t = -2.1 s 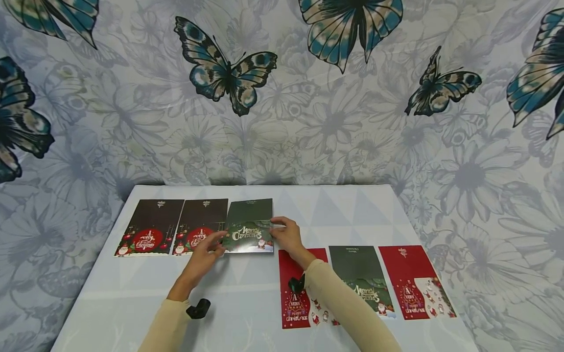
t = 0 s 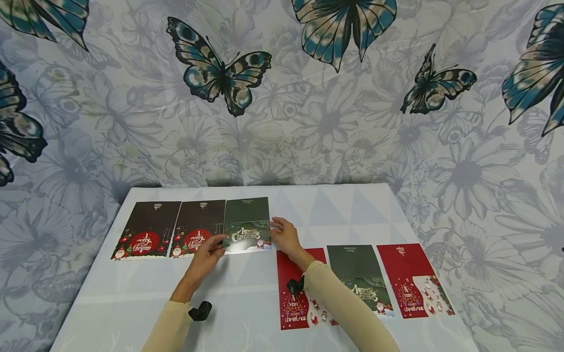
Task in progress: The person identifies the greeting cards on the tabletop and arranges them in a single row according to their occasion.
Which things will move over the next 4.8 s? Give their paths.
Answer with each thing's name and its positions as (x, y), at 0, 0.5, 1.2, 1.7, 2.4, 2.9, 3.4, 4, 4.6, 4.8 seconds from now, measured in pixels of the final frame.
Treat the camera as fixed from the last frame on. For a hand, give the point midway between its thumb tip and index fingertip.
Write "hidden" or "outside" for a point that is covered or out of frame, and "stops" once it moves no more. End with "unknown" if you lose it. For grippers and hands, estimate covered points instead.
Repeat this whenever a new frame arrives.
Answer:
left hand: (223, 244) (221, 244) (244, 237) (273, 238) (303, 248) (322, 265) (337, 280) (345, 284) stops
right hand: (270, 226) (277, 227) (300, 229) (318, 227) (346, 242) (360, 248) (377, 258) (384, 265) stops

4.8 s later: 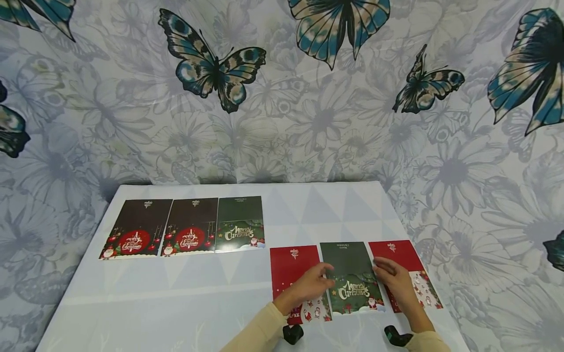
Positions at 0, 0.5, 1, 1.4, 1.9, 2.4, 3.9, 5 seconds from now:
green Christmas card: (351, 278) (353, 277) (354, 272) (349, 269) (341, 261) (330, 250) (307, 227) (294, 220)
left hand: (336, 278) (337, 278) (335, 276) (332, 271) (324, 268) (312, 256) (286, 243) (276, 240)
right hand: (377, 263) (377, 264) (377, 264) (374, 262) (366, 255) (356, 249) (330, 230) (318, 226)

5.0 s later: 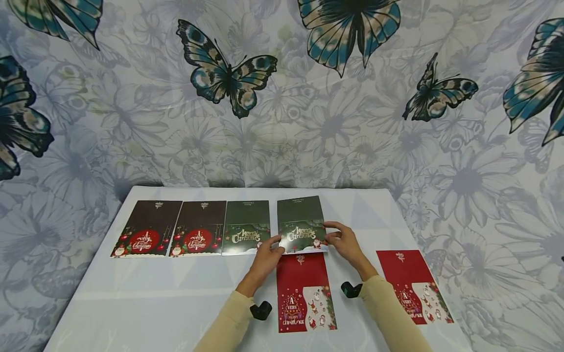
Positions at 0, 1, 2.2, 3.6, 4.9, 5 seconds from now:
left hand: (282, 244) (279, 241) (278, 242) (268, 245) (271, 278) (272, 280)
right hand: (325, 232) (319, 231) (317, 236) (327, 244) (335, 272) (335, 273)

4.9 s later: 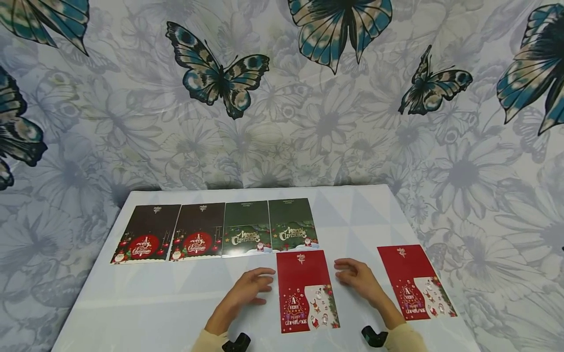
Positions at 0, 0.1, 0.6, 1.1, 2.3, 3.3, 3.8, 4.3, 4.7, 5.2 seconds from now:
red Christmas card: (307, 289) (307, 289) (307, 289) (307, 289) (311, 284) (313, 263) (318, 251) (323, 241) (326, 234) (331, 227)
left hand: (272, 279) (273, 280) (276, 284) (277, 284) (283, 282) (287, 269) (294, 261) (300, 254) (306, 247) (313, 244)
right hand: (336, 270) (336, 271) (332, 275) (330, 275) (334, 273) (335, 260) (341, 250) (347, 243) (351, 238) (355, 229)

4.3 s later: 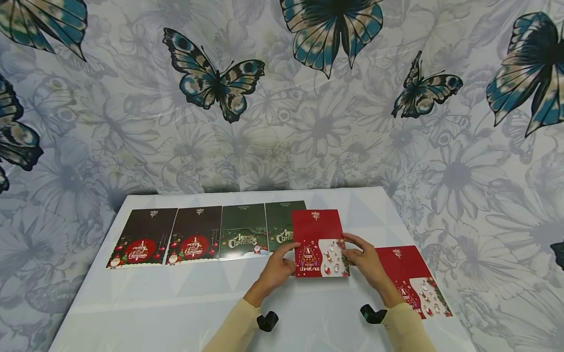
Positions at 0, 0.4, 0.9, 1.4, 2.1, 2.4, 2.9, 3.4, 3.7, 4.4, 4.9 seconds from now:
red Christmas card: (319, 242) (322, 236) (327, 229) (331, 225) (335, 226) (335, 225) (332, 223) stops
left hand: (297, 256) (302, 249) (309, 245) (314, 245) (316, 243) (318, 246) (319, 246) (319, 245) (320, 245) (321, 247) (323, 249)
right hand: (343, 244) (346, 239) (351, 231) (355, 227) (359, 230) (360, 230) (359, 230) (358, 232) (358, 233) (359, 234) (364, 235)

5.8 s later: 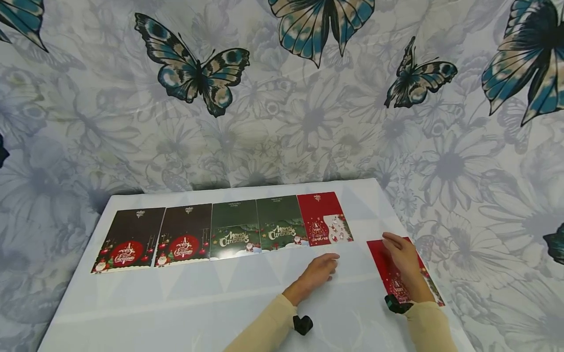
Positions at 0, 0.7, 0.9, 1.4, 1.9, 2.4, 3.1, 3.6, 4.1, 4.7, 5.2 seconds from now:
red Christmas card: (396, 274) (396, 274) (396, 274) (399, 273) (397, 272) (391, 273) (390, 273) (385, 260) (378, 244) (364, 224) (357, 209)
left hand: (339, 262) (366, 291) (370, 297) (374, 297) (379, 300) (377, 299) (375, 296) (367, 282) (356, 272) (351, 254) (344, 241)
right hand: (387, 237) (409, 254) (417, 258) (424, 265) (424, 267) (421, 268) (419, 272) (413, 263) (405, 252) (396, 232) (390, 221)

